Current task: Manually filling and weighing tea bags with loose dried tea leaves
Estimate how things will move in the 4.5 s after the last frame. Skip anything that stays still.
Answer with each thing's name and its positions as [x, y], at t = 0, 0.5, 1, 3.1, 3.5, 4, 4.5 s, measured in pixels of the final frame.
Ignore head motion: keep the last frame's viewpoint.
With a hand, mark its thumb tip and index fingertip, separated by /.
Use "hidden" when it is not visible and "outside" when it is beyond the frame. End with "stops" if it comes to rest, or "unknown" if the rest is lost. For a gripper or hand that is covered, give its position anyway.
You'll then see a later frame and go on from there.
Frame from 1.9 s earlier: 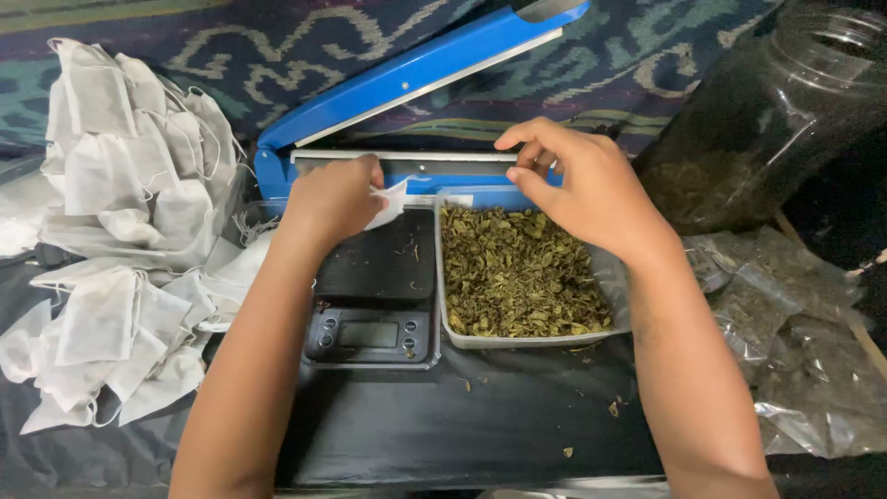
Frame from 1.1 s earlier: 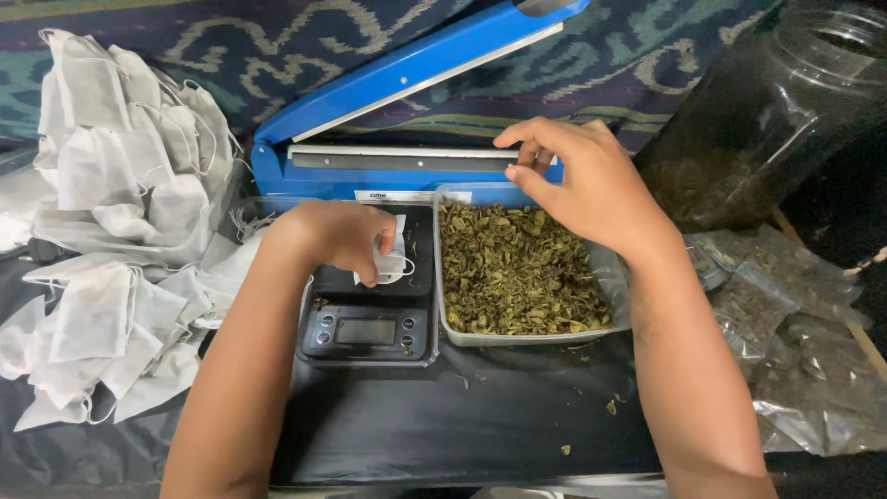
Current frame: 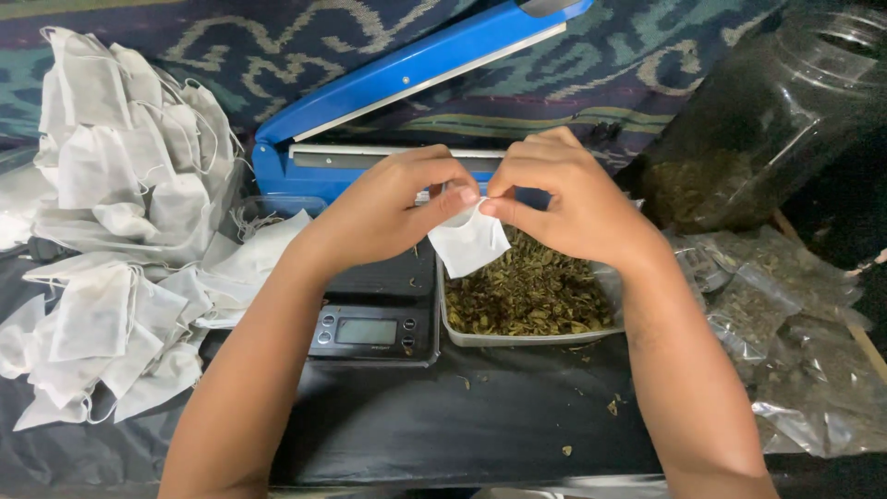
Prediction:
white drawstring tea bag: [468, 238] [457, 246] [435, 209] hidden [39, 177] stops
white drawstring tea bag: [270, 245] [270, 245] [270, 245] [270, 245] [270, 245] [283, 247] [274, 226]
left hand: [465, 194]/[467, 202] [488, 217]/[484, 216] [463, 212]/[471, 214] unknown
right hand: [481, 205]/[495, 210] [496, 211]/[506, 228] [525, 226]/[525, 236] [504, 208]/[487, 200] [498, 217]/[484, 206] stops

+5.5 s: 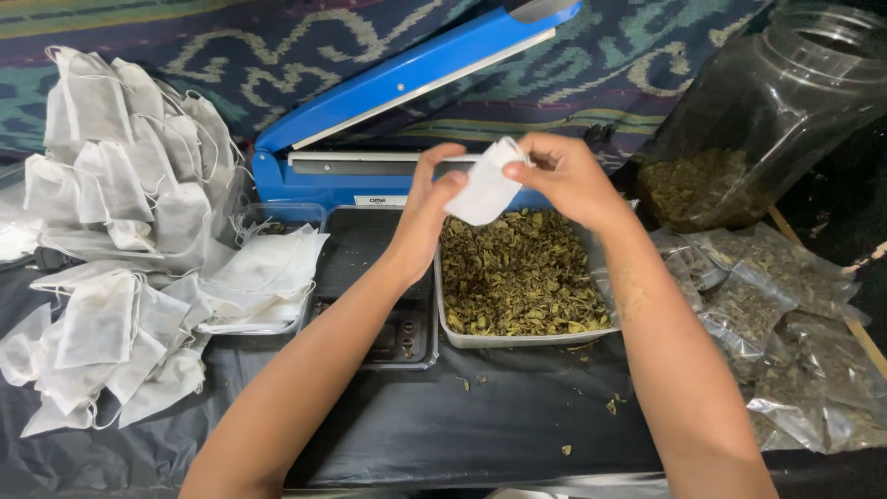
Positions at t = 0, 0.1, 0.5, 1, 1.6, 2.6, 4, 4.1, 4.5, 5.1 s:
white drawstring tea bag: [486, 183] [489, 201] [498, 225] [514, 233] [499, 234] [491, 250] [476, 209] stops
left hand: [462, 181]/[464, 153] [436, 162]/[473, 152] [490, 198]/[497, 171] [487, 200]/[491, 190] [485, 211]/[494, 211] [495, 219]/[484, 240] [486, 240]/[481, 158] [490, 230]/[487, 160] [496, 226]/[482, 186] [481, 222]/[478, 193]
right hand: [501, 170]/[507, 171] [497, 181]/[499, 167] [493, 194]/[499, 186] [491, 197]/[495, 192] [502, 193]/[509, 200] [509, 232]/[467, 180] [498, 211]/[463, 121] [501, 208]/[465, 121] [513, 200]/[471, 128] [528, 300]/[525, 264]

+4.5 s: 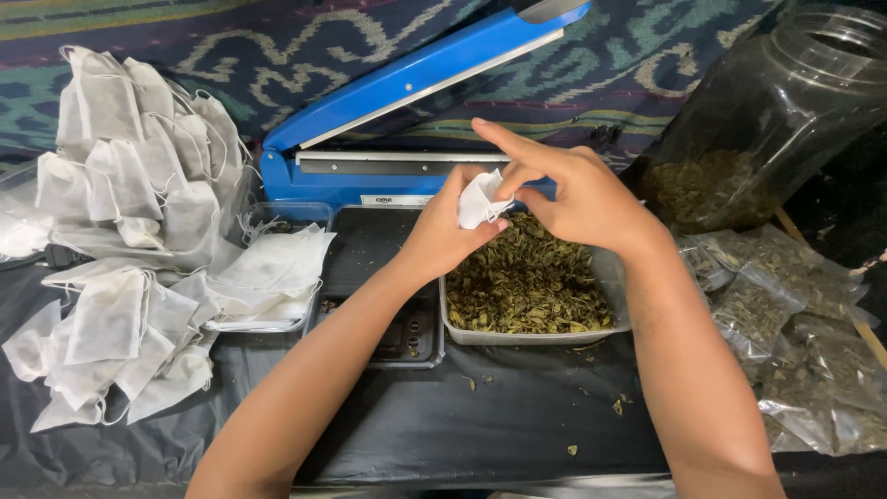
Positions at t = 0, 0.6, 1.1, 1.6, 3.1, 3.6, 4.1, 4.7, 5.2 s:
white drawstring tea bag: [481, 201] [483, 206] [479, 201] [497, 221] [495, 215] [499, 222] [466, 183] [488, 204] [498, 224]
pinch of dried tea leaves: hidden hidden [513, 258] [548, 195] hidden hidden hidden hidden hidden
left hand: [503, 224]/[490, 184] [488, 220]/[485, 191] [480, 214]/[483, 186] [498, 240]/[501, 209] [493, 237]/[494, 190] [495, 248]/[503, 194] [486, 211]/[467, 163] [493, 231]/[502, 182] [499, 247]/[517, 200]
right hand: [522, 197]/[481, 124] [535, 298]/[531, 263] [517, 274]/[507, 253] [537, 214]/[529, 196] [543, 253]/[530, 241] [538, 207]/[537, 189] [508, 314]/[495, 283] [527, 275]/[519, 259] [528, 219]/[513, 197]

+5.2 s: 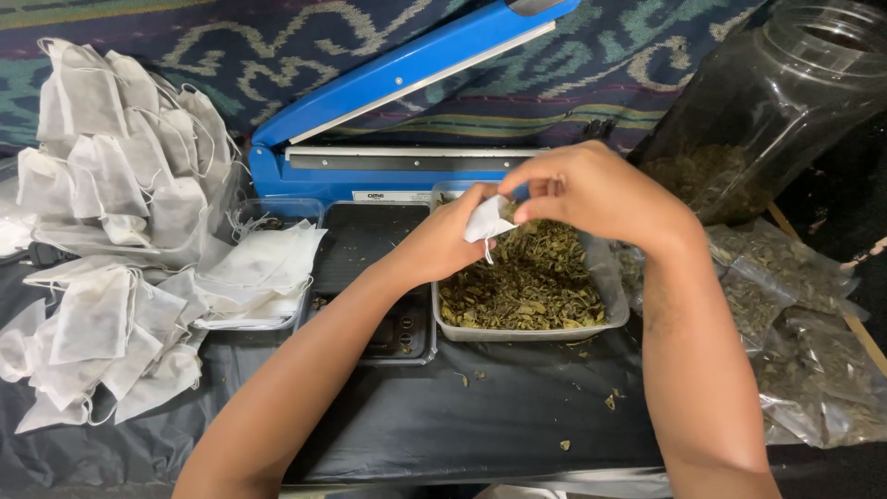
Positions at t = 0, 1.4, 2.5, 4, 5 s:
white drawstring tea bag: [488, 220] [444, 177] [485, 217] [487, 218] [482, 203]
left hand: [489, 244]/[506, 196] [483, 200]/[475, 165] [505, 236]/[506, 205] [515, 260]/[523, 235] [513, 245]/[508, 198]
right hand: [517, 216]/[502, 194] [493, 327]/[489, 294] [509, 206]/[536, 206] [495, 224]/[509, 216] [501, 211]/[507, 193]

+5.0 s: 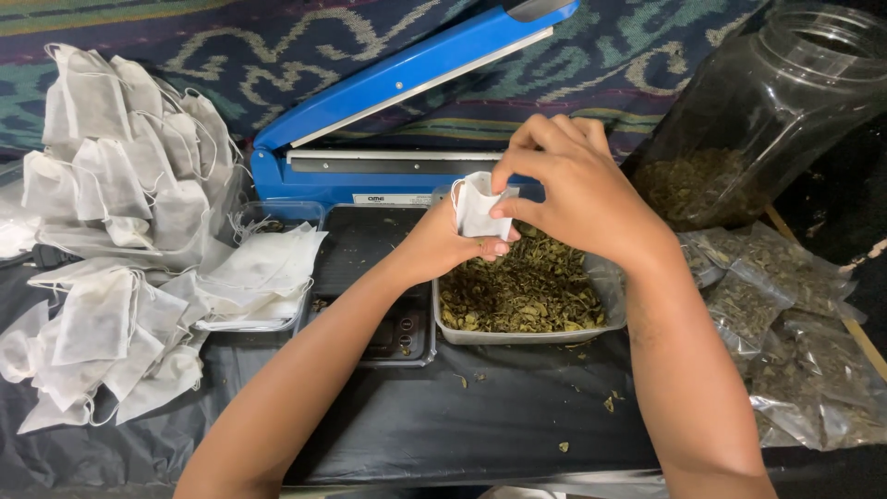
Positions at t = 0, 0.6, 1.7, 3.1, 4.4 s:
white drawstring tea bag: [481, 207] [484, 212] [468, 194] [487, 219] [481, 224]
left hand: [512, 248]/[507, 202] [514, 249]/[506, 206] [497, 227]/[495, 195] [510, 243]/[505, 216] [514, 264]/[522, 236]
right hand: [499, 214]/[505, 196] [506, 207]/[503, 206] [492, 322]/[490, 295] [525, 224]/[504, 211] [496, 217]/[495, 224]

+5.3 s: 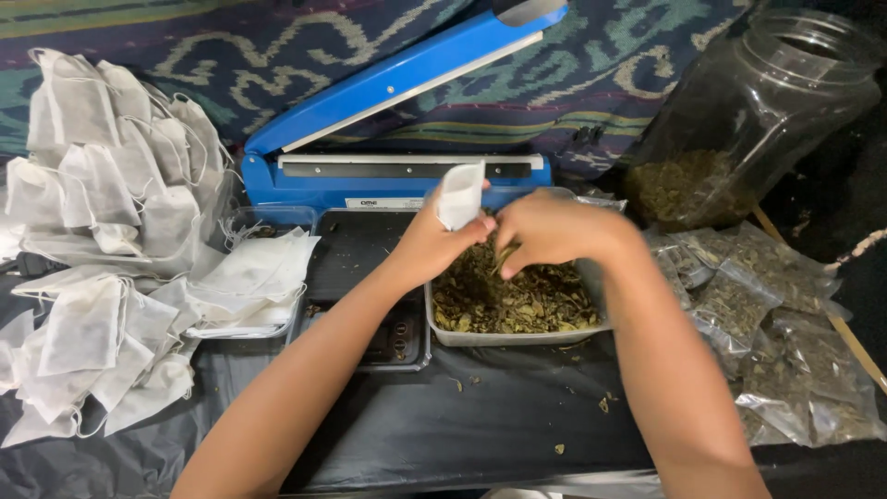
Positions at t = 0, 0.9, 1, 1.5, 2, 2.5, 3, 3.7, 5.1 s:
white drawstring tea bag: [460, 195] [484, 220] [479, 222] [487, 240] [392, 216] [373, 237] [378, 228] [460, 256] [445, 232]
left hand: [493, 222]/[491, 191] [501, 255]/[501, 239] [509, 260]/[509, 244] [498, 241]/[498, 236] [376, 230]/[387, 217] [365, 269]/[364, 242] [373, 235]/[359, 234] [478, 213]/[491, 217] [462, 200]/[471, 193]
right hand: [500, 280]/[496, 268] [511, 225]/[490, 201] [504, 223]/[490, 215] [505, 203]/[504, 200] [513, 218]/[499, 187] [519, 231]/[503, 197] [520, 231]/[504, 199] [463, 253]/[486, 231] [520, 191]/[527, 222]

